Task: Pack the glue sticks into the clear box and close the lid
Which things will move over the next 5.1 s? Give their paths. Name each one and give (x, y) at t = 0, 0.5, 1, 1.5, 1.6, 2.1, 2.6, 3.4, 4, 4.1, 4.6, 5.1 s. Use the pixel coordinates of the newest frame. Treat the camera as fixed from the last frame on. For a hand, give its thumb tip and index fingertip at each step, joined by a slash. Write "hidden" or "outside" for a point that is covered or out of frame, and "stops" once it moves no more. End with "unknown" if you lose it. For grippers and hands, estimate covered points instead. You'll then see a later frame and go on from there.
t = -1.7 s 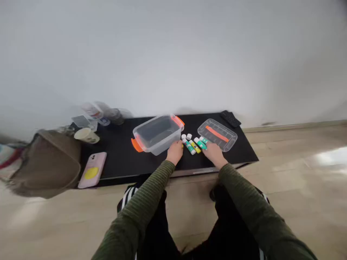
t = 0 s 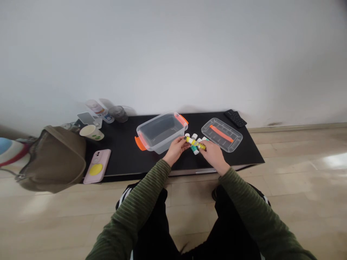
yellow glue stick: (199, 145) (196, 145) (200, 147) (203, 147) (202, 146) (193, 164) (193, 164) (193, 164) (193, 164) (193, 164) (190, 162) (194, 153)
green and white glue stick: (207, 140) (207, 140) (207, 140) (207, 140) (207, 140) (211, 140) (210, 141) (199, 144) (201, 145) (202, 145) (207, 141) (204, 146)
yellow glue cap: (189, 140) (190, 142) (197, 144) (199, 145) (199, 144) (199, 144) (199, 144) hidden hidden hidden (184, 158) (190, 148)
white glue cap: (195, 136) (195, 136) (195, 136) hidden hidden hidden (200, 134) (191, 138) (195, 140) (196, 139) (201, 138) (200, 141)
left hand: (186, 138)/(188, 139) (189, 140)/(190, 139) (196, 142)/(197, 142) (195, 142)/(200, 136) (195, 142)/(200, 136) (197, 139)/(198, 138) (199, 136)/(199, 130) (189, 138)/(188, 138) (195, 140)/(195, 138) (196, 139)/(196, 138) (191, 161)/(185, 170) (202, 160)/(194, 155)
right hand: (201, 149)/(199, 145) (199, 150)/(197, 147) (203, 153)/(202, 153) (205, 150)/(206, 149) (204, 151)/(205, 149) (215, 142)/(213, 141) (214, 144)/(212, 140) (202, 150)/(200, 147) (202, 148)/(201, 153) (203, 148)/(201, 152) (208, 144)/(209, 145) (206, 149)/(209, 149)

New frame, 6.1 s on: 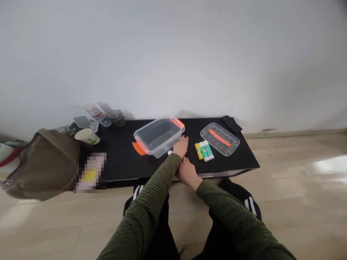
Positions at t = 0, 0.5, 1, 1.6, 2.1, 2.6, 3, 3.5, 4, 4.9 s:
clear plastic box with orange latches: (159, 137) (159, 137) (159, 137) (159, 137) (159, 137) (161, 137) (164, 142) (174, 147) stops
green and white glue stick: (171, 154) (188, 154) (200, 146) (199, 145) (197, 147) (198, 146) (186, 143) (164, 156) (167, 164) (168, 163)
white glue cap: (186, 140) (187, 139) (189, 139) (188, 139) (189, 139) (193, 136) (181, 135) hidden hidden hidden
left hand: (186, 146)/(190, 140) (184, 141)/(187, 136) (187, 139)/(189, 137) (188, 139)/(190, 135) (192, 141)/(194, 135) (146, 133)/(139, 121) (146, 148)/(142, 138) (155, 158)/(149, 151) (153, 155)/(153, 153) (153, 153)/(154, 151)
right hand: (177, 170)/(177, 161) (191, 157)/(191, 157) (205, 152)/(203, 147) (204, 152)/(201, 144) (198, 151)/(196, 150) (200, 147)/(195, 149) (188, 147)/(186, 144) (169, 157)/(172, 156) (172, 166)/(173, 163) (212, 146)/(211, 146)

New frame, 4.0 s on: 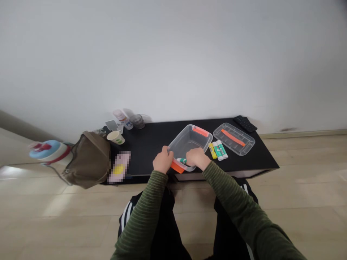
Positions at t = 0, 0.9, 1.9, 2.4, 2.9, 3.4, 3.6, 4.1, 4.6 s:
green and white glue stick: (222, 149) (222, 149) (225, 145) (192, 142) (186, 149) (187, 157) stops
right hand: (188, 163)/(188, 160) (225, 144)/(225, 145) (225, 148)/(227, 152) (199, 145)/(197, 141) (190, 151)/(191, 149) (193, 156)/(193, 157) (191, 151)/(190, 152) (219, 146)/(220, 143) (220, 153)/(222, 152)

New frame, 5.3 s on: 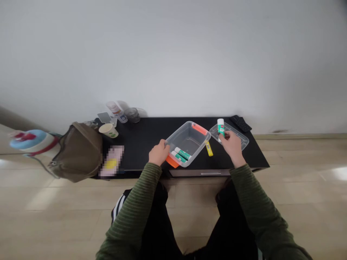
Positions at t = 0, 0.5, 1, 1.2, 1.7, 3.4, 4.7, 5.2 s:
clear plastic box with orange latches: (188, 144) (188, 143) (190, 144) (190, 144) (190, 144) (190, 145) (192, 142) (194, 146)
clear lid with orange handle: (230, 134) (230, 134) (230, 134) (230, 134) (230, 134) (230, 134) (240, 128) (208, 140)
yellow glue stick: (209, 148) (209, 148) (209, 148) (209, 148) (209, 148) (190, 151) (198, 149) (198, 149)
green and white glue stick: (221, 129) (186, 145) (187, 150) (188, 148) (207, 149) stops
left hand: (166, 146)/(166, 145) (167, 147)/(167, 145) (168, 146)/(169, 144) (168, 146)/(169, 144) (168, 145)/(169, 144) (168, 146)/(170, 144) (176, 136)/(175, 133) (176, 130)/(177, 136)
right hand: (219, 136)/(220, 135) (190, 144)/(191, 143) (194, 153)/(192, 151) (193, 148)/(191, 148) (216, 143)/(216, 143) (195, 152)/(195, 145) (257, 131)/(256, 129) (223, 124)/(224, 127)

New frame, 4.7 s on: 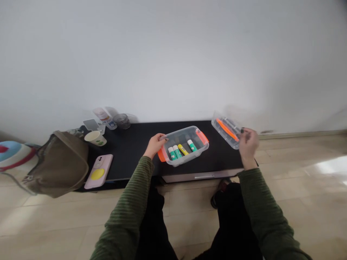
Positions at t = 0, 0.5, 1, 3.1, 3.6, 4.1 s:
clear plastic box with orange latches: (184, 146) (186, 150) (188, 152) stops
clear lid with orange handle: (228, 131) (198, 144) (189, 144) (189, 146) stops
left hand: (167, 141)/(167, 138) (167, 135)/(168, 141) (175, 150)/(169, 141) (172, 149)/(169, 143) unknown
right hand: (244, 132)/(243, 131) (213, 127)/(214, 130) (198, 131)/(198, 128) (206, 146)/(205, 141) (206, 145)/(206, 141) (217, 146)/(216, 144)

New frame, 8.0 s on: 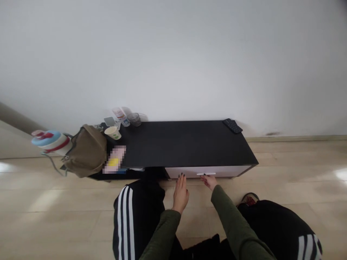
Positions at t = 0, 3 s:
pale cabinet drawer: (207, 173) (211, 206)
left hand: (185, 192)/(186, 176) (190, 212)/(188, 215)

